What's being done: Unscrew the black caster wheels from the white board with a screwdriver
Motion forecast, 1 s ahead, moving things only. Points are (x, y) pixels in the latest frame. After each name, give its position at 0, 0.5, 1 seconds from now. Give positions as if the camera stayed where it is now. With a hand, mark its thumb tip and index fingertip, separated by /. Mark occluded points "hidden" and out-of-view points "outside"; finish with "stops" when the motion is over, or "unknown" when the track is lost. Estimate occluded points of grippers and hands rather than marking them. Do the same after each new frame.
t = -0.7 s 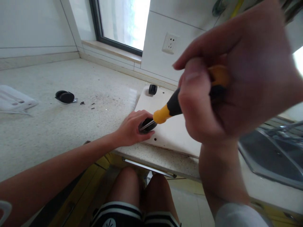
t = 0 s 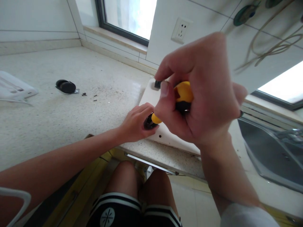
right hand: (151, 92)/(156, 90) (167, 82)/(163, 86) (163, 83)/(161, 85)

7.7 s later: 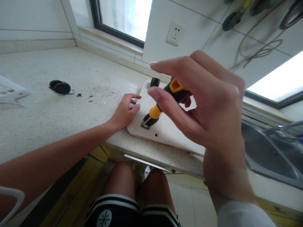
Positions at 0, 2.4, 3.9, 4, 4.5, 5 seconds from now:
yellow and black screwdriver: (167, 97) hidden (208, 56) (184, 69) (158, 83) (153, 85)
left hand: (140, 104)/(141, 99) (133, 92)/(142, 98) (158, 135)/(164, 129) (158, 138)/(165, 131) (162, 151)/(170, 144) (162, 151)/(169, 145)

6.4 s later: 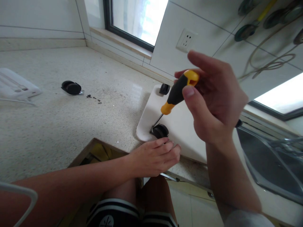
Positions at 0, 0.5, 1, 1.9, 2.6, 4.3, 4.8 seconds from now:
yellow and black screwdriver: (175, 96) (175, 97) (177, 96) (172, 93) (176, 94) (186, 92) (188, 94)
left hand: (170, 160)/(177, 153) (169, 160)/(177, 153) (167, 156)/(175, 148) (168, 156)/(175, 150) (168, 147)/(175, 140) (159, 135)/(149, 124) (158, 135)/(150, 124)
right hand: (181, 92)/(185, 59) (181, 92)/(186, 59) (179, 89)/(183, 63) (175, 94)/(180, 63) (181, 93)/(191, 58) (193, 80)/(194, 67) (197, 78)/(195, 71)

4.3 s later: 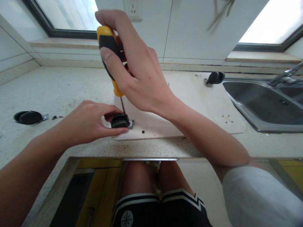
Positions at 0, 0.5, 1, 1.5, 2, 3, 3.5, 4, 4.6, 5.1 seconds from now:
yellow and black screwdriver: (114, 69) (117, 71) (119, 70) (119, 69) (118, 65) (116, 49) (122, 39) (112, 26) (118, 7) outside
black caster wheel: (121, 122) (120, 122) (120, 122) (120, 122) (119, 119) (116, 109) (113, 108) (37, 97) (41, 105) (41, 105)
small dark screw: hidden hidden hidden hidden hidden hidden (123, 99) (104, 91) (111, 92) hidden
left hand: (128, 128)/(119, 120) (128, 129)/(120, 120) (128, 128)/(120, 122) (128, 127)/(120, 121) (127, 125)/(121, 117) (120, 118)/(121, 103) (119, 115)/(118, 103) (58, 96)/(39, 96) (91, 77)/(112, 89) (79, 94)/(82, 100)
right hand: (104, 49)/(92, 29) (106, 44)/(95, 34) (99, 42)/(100, 37) (110, 37)/(108, 27) (95, 24)/(103, 19) (107, 22)/outside outside unknown

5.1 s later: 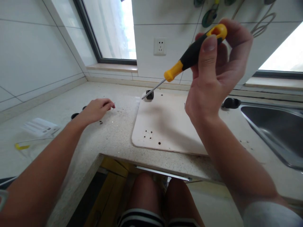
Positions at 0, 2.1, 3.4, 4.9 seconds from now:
yellow and black screwdriver: (185, 62) outside (160, 71) (162, 74)
white board: (181, 123) (193, 138) (182, 137) (182, 137)
left hand: (114, 105)/(114, 110) (138, 118)/(139, 120) (147, 104)/(146, 93) (146, 104)/(147, 92)
right hand: (215, 50)/(223, 27) outside (148, 48)/(156, 54) (160, 49)/(164, 57)

